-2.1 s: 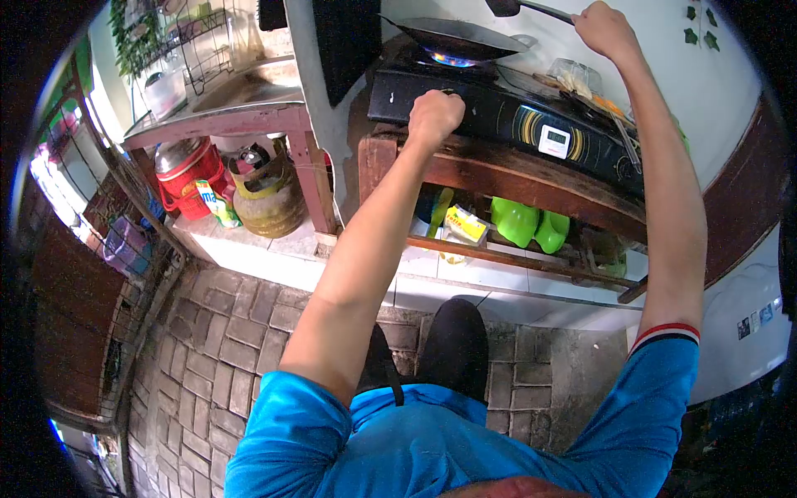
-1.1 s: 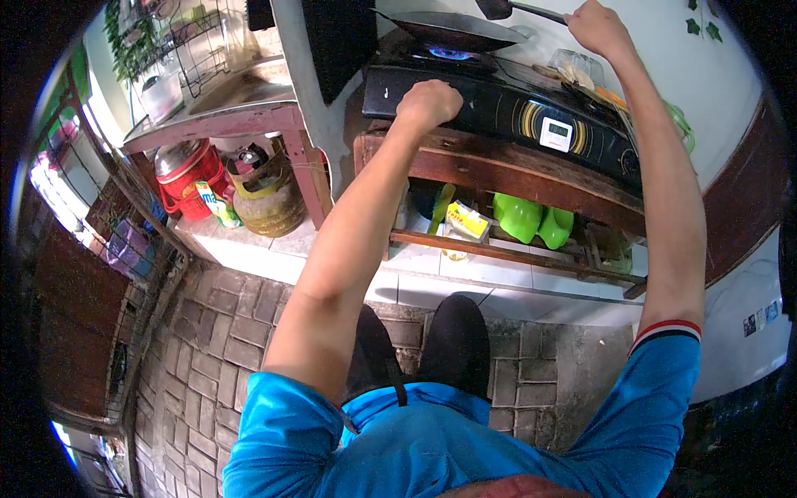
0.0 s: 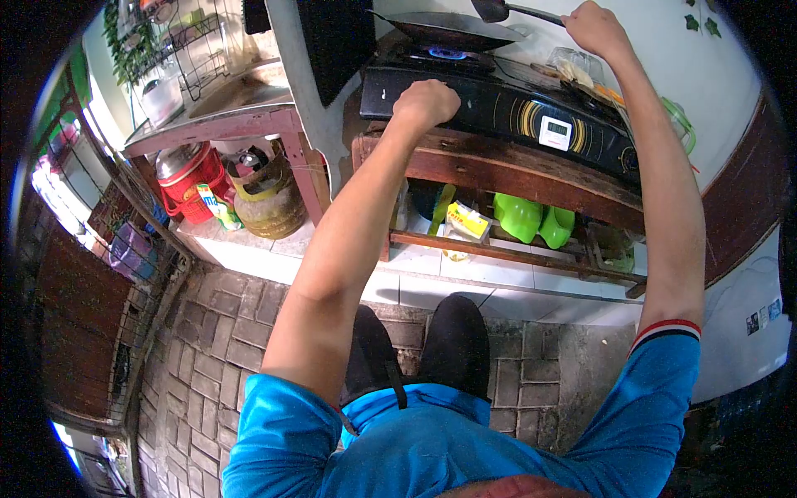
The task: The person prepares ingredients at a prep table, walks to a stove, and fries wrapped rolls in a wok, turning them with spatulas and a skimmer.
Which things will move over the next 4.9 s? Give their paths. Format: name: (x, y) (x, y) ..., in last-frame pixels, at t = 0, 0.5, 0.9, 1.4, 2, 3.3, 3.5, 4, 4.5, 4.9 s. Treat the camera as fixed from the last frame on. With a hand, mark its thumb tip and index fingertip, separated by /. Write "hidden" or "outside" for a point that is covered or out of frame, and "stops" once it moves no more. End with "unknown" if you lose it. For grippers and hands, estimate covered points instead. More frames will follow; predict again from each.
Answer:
long metal spatula: (526, 11) (522, 7) outside (518, 6) (465, 16) (486, 24) (472, 22) stops
golden fried roll: hidden hidden (453, 33) (453, 33) (407, 24) (434, 32) (423, 30) (420, 26) (424, 28) (417, 26)
left hand: (441, 102)/(436, 99) (477, 130)/(452, 149) (304, 395)/(304, 398) (289, 410)/(295, 416) (288, 286)/(294, 297) (312, 293)/(308, 300) (310, 283)/(310, 296) (310, 291)/(311, 303) (311, 273)/(311, 286) (339, 193)/(339, 197)
right hand: (575, 22)/(584, 27) (559, 4)/(572, 10) outside/(586, 5) (559, 6)/(562, 14) (516, 25)/(516, 32) (529, 24)/(539, 42) (517, 24)/(525, 40) (528, 21)/(531, 37) (537, 32)/(537, 45) (526, 31)/(528, 45)

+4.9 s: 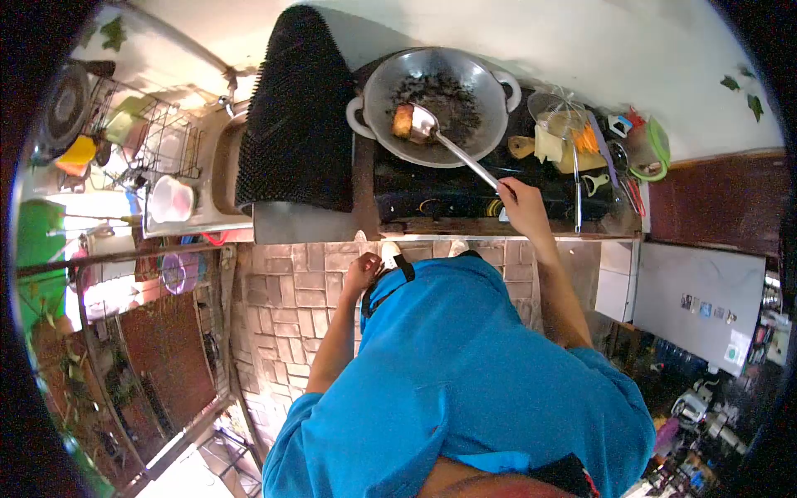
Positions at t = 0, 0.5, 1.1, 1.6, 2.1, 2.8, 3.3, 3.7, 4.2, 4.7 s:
long metal spatula: (458, 152) (456, 159) (457, 162) (465, 157) (465, 154) (467, 161) (472, 164) (475, 165) (474, 160) (474, 153)
left hand: (379, 263)/(377, 259) (391, 259)/(392, 257) (390, 267)/(392, 265) (437, 254)/(436, 265) (473, 266)/(459, 277) (460, 263)/(451, 270) (465, 269)/(456, 275) (483, 273)/(477, 270) (442, 216)/(426, 226) (529, 198)/(519, 181)
right hand: (499, 187)/(500, 185) (488, 199)/(492, 196) (492, 200)/(494, 197) (503, 188)/(503, 186) (507, 182)/(507, 179) (510, 196)/(510, 191) (513, 198)/(512, 194) (512, 197)/(512, 198) (513, 193)/(513, 193) (514, 185)/(516, 182)

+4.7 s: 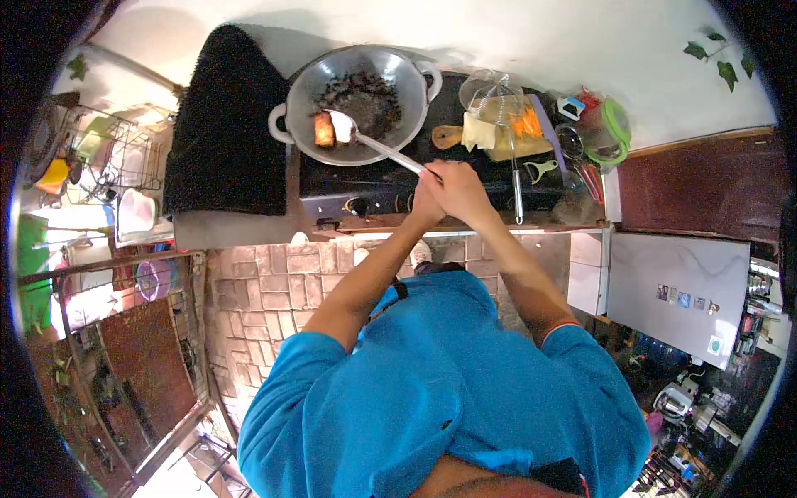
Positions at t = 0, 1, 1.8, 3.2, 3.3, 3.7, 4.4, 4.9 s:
long metal spatula: (379, 147) (386, 138) (388, 133) (402, 131) (404, 131) (400, 131) (398, 131) (407, 130)
golden fried roll: (324, 129) (334, 126) (332, 127) (349, 126) (350, 125) (347, 126) (345, 127) (354, 125)
pale uncooked rolls stuck together: (479, 133) (492, 128) (423, 220) (497, 148) stops
left hand: (457, 190)/(447, 172) (496, 133)/(474, 122) (417, 232)/(413, 219) (473, 138)/(465, 130) (472, 137)/(464, 128) (471, 135)/(462, 124) (471, 134)/(461, 119) (486, 128)/(477, 110)
right hand: (423, 175)/(429, 173) (425, 162)/(433, 160) (431, 148)/(438, 152) (446, 147)/(449, 143) (445, 144)/(448, 137) (443, 143)/(449, 138) (441, 144)/(445, 145) (444, 144)/(448, 139)

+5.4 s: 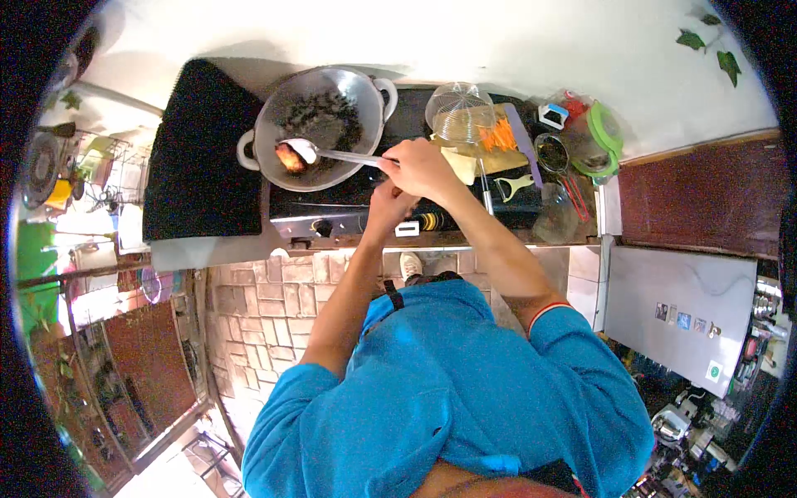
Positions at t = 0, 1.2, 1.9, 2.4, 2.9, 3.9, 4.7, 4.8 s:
long metal spatula: (340, 156) (366, 140) (363, 137) (336, 163) (344, 151) (357, 148) (379, 138) (367, 146)
golden fried roll: (289, 157) (311, 120) (309, 116) (286, 149) (295, 132) (315, 130) (339, 120) (329, 132)
pale wrapped roll: hidden (297, 169) (314, 135) stops
left hand: (417, 195)/(415, 192) (284, 173)/(282, 166) (275, 238)/(276, 236) (304, 296)/(303, 291) (330, 236)/(328, 244) (326, 232)/(323, 242) (332, 248)/(330, 248) (329, 257)/(329, 257)
right hand: (382, 165)/(388, 161) (416, 167)/(422, 176) (412, 168)/(416, 173) (371, 181)/(383, 186) (384, 178)/(396, 189) (401, 176)/(405, 191) (418, 173)/(423, 186) (413, 179)/(416, 195)

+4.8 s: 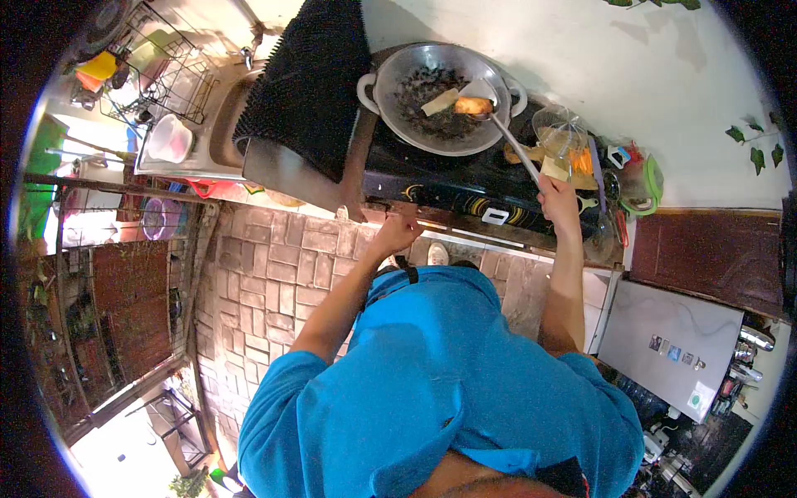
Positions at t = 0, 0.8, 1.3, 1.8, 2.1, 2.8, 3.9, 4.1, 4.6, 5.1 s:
long metal spatula: (506, 133) (472, 150) (488, 149) (487, 144) (457, 266) (467, 482) outside outside outside outside
golden fried roll: (473, 107) (436, 130) (438, 138) (427, 134) (390, 295) (462, 497) outside outside hidden hidden
left hand: (420, 225)/(415, 225) (404, 191)/(407, 204) (415, 247)/(421, 249) (423, 317)/(427, 316) (450, 388)/(451, 385) (513, 471)/(512, 469) (567, 496)/(567, 497) (572, 497)/outside outside outside
right hand: (540, 175)/(537, 188) (515, 189)/(514, 184) (533, 174)/(531, 171) (537, 156)/(528, 167) (533, 250)/(524, 253) (481, 469)/(483, 461) outside outside outside outside

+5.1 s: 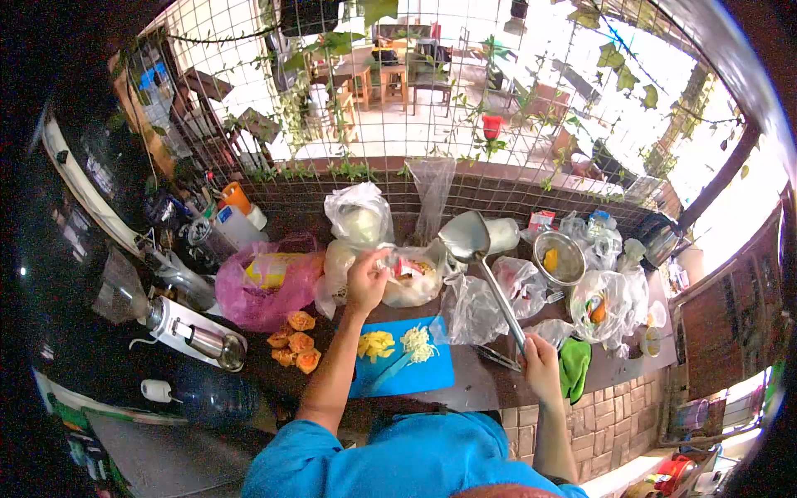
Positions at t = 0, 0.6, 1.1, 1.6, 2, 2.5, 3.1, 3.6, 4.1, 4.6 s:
long metal spatula: (492, 284) (520, 297) (516, 309) (533, 317) (531, 319) (528, 315) (520, 323) (501, 329) (522, 358) (550, 398)
clear plastic bag of scraps with red wrapper: (410, 276) (414, 263) (422, 266) (422, 261) (421, 256) (414, 261) stops
teal kitchen knife: (390, 371) (390, 371) (390, 371) (390, 371) (390, 371) (390, 371) (390, 371) (390, 371) (388, 354) (404, 365)
left hand: (385, 268)/(388, 251) (385, 245)/(390, 227) (436, 267)/(416, 234) (434, 227)/(430, 227) (412, 217)/(409, 215) (417, 225)/(412, 222) (405, 255)/(404, 232) (385, 382)/(378, 371) (388, 368)/(379, 363) (407, 371)/(398, 365)
right hand: (527, 339)/(516, 341) (541, 358)/(528, 360) (537, 366)/(526, 365) (547, 374)/(536, 372) (546, 375)/(535, 374) (544, 374)/(535, 388) (537, 379)/(526, 378) (514, 390)/(506, 385) (534, 419)/(526, 413) (553, 454)/(545, 446)

